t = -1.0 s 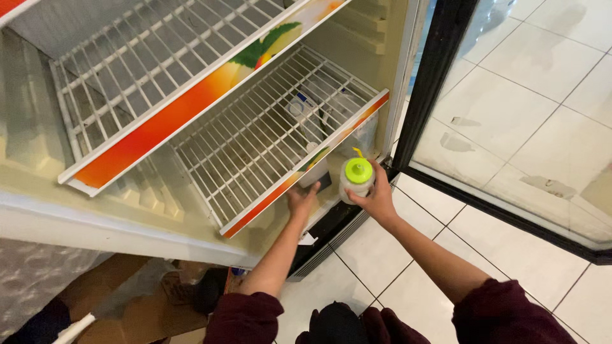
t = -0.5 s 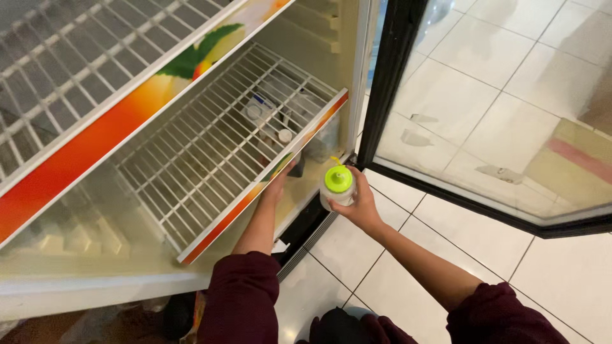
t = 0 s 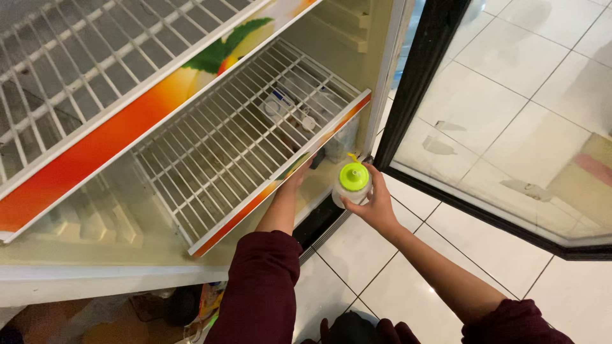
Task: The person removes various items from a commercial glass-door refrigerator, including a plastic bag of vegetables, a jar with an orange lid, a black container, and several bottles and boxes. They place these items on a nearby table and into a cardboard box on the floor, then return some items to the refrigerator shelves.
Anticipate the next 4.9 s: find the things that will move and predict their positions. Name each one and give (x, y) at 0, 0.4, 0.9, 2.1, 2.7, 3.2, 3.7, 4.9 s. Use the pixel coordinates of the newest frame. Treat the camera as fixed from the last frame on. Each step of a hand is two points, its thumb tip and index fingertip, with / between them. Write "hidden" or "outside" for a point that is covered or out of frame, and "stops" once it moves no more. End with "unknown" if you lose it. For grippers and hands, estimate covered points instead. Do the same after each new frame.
clear squeeze bottle with lime-yellow cap: (352, 185) (326, 186) (294, 201) (297, 193) (269, 159) (255, 131) (258, 140) (248, 132)
left hand: (313, 147)/(311, 141) (304, 163)/(292, 144) (275, 196)/(275, 186) (308, 204)/(291, 176) (274, 170)/(254, 155) (266, 154)/(250, 145) (259, 146)/(245, 140) (254, 153)/(248, 149)
right hand: (342, 200)/(363, 165) (318, 203)/(334, 162) (293, 216)/(288, 177) (293, 209)/(295, 170) (275, 175)/(272, 154) (260, 157)/(261, 139) (264, 165)/(267, 149) (275, 139)/(268, 145)

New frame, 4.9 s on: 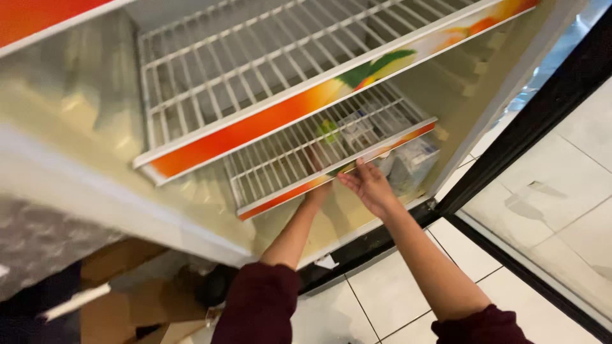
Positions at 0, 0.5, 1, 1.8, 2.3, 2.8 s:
cream sauce squeeze bottle with green cap: (241, 319) (241, 319) (241, 319) (259, 336) (316, 322) (354, 216)
left hand: (328, 168)/(323, 162) (257, 338)/(264, 341) (237, 338)/(220, 315) outside/(252, 321) outside/(309, 298) (355, 232)/(343, 193)
right hand: (361, 160)/(351, 164) (342, 258)/(336, 260) (273, 328)/(260, 320) (285, 343)/(275, 324) outside/(314, 297) (345, 235)/(364, 204)

